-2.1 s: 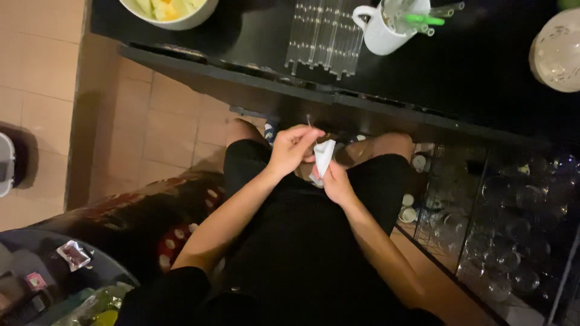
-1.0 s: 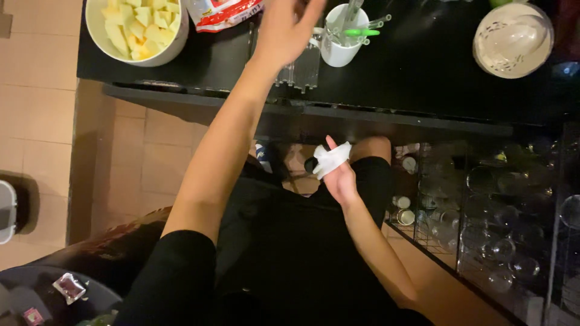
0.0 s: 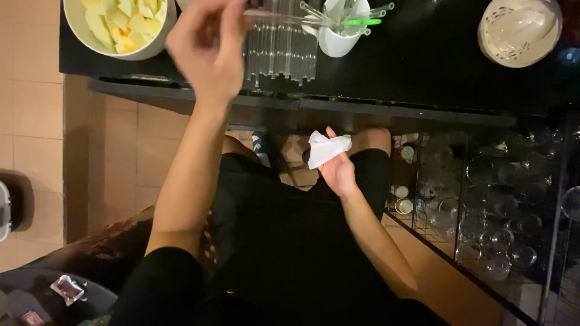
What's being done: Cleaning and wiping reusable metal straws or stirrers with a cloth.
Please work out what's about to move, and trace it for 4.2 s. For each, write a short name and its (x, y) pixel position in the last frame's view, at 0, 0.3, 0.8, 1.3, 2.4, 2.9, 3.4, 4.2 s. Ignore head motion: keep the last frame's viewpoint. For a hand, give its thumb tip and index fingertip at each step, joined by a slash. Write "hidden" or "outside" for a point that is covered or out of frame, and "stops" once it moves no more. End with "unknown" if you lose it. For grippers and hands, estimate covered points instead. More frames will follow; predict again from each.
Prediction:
white wiping cloth: (326, 149) (325, 146) (327, 149) (341, 143) (314, 150) (349, 144) (321, 151) (304, 160)
clear glass straw: (283, 18) (291, 102) (318, 150) (317, 153) (317, 144) (320, 152) (313, 140) (286, 151)
left hand: (236, 7)/(238, 10) (254, 130)/(254, 131) (310, 170)/(310, 165) (309, 171)/(309, 166) (303, 165)/(304, 161) (306, 167)/(305, 160) (301, 163)/(301, 161) (290, 154)/(289, 145)
right hand: (339, 142)/(328, 128) (340, 143)/(329, 126) (329, 148)/(325, 140) (342, 144)/(339, 138) (311, 159)/(309, 147) (355, 142)/(347, 137) (316, 157)/(309, 151) (302, 165)/(296, 166)

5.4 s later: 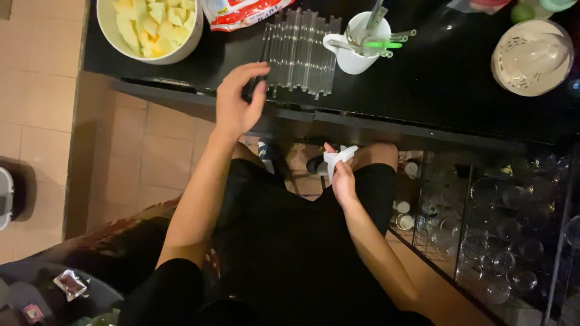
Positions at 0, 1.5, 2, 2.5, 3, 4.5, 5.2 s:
white wiping cloth: (338, 159) (357, 150) (344, 151) (352, 151) (339, 155) (358, 151) (326, 159)
left hand: (263, 86)/(268, 68) (313, 178)/(318, 170) (309, 176)/(315, 167) (308, 171)/(309, 167) stops
right hand: (337, 157)/(326, 147) (358, 151)/(353, 146) (341, 154)/(336, 150) (353, 153)/(347, 150) (336, 158)/(335, 161) (359, 152)/(353, 149) (322, 166)/(321, 162)

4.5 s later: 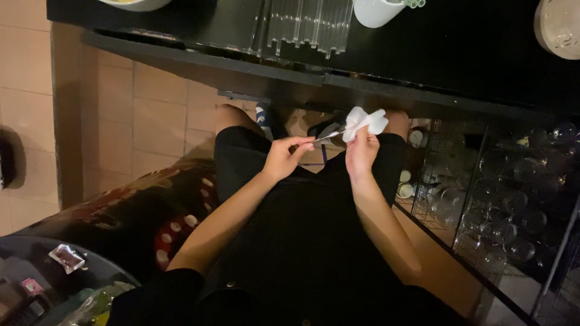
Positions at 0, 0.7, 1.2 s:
white wiping cloth: (363, 122) (329, 131) (364, 124)
right hand: (365, 123)/(359, 120) (324, 138)/(324, 134) (365, 124)/(357, 120)

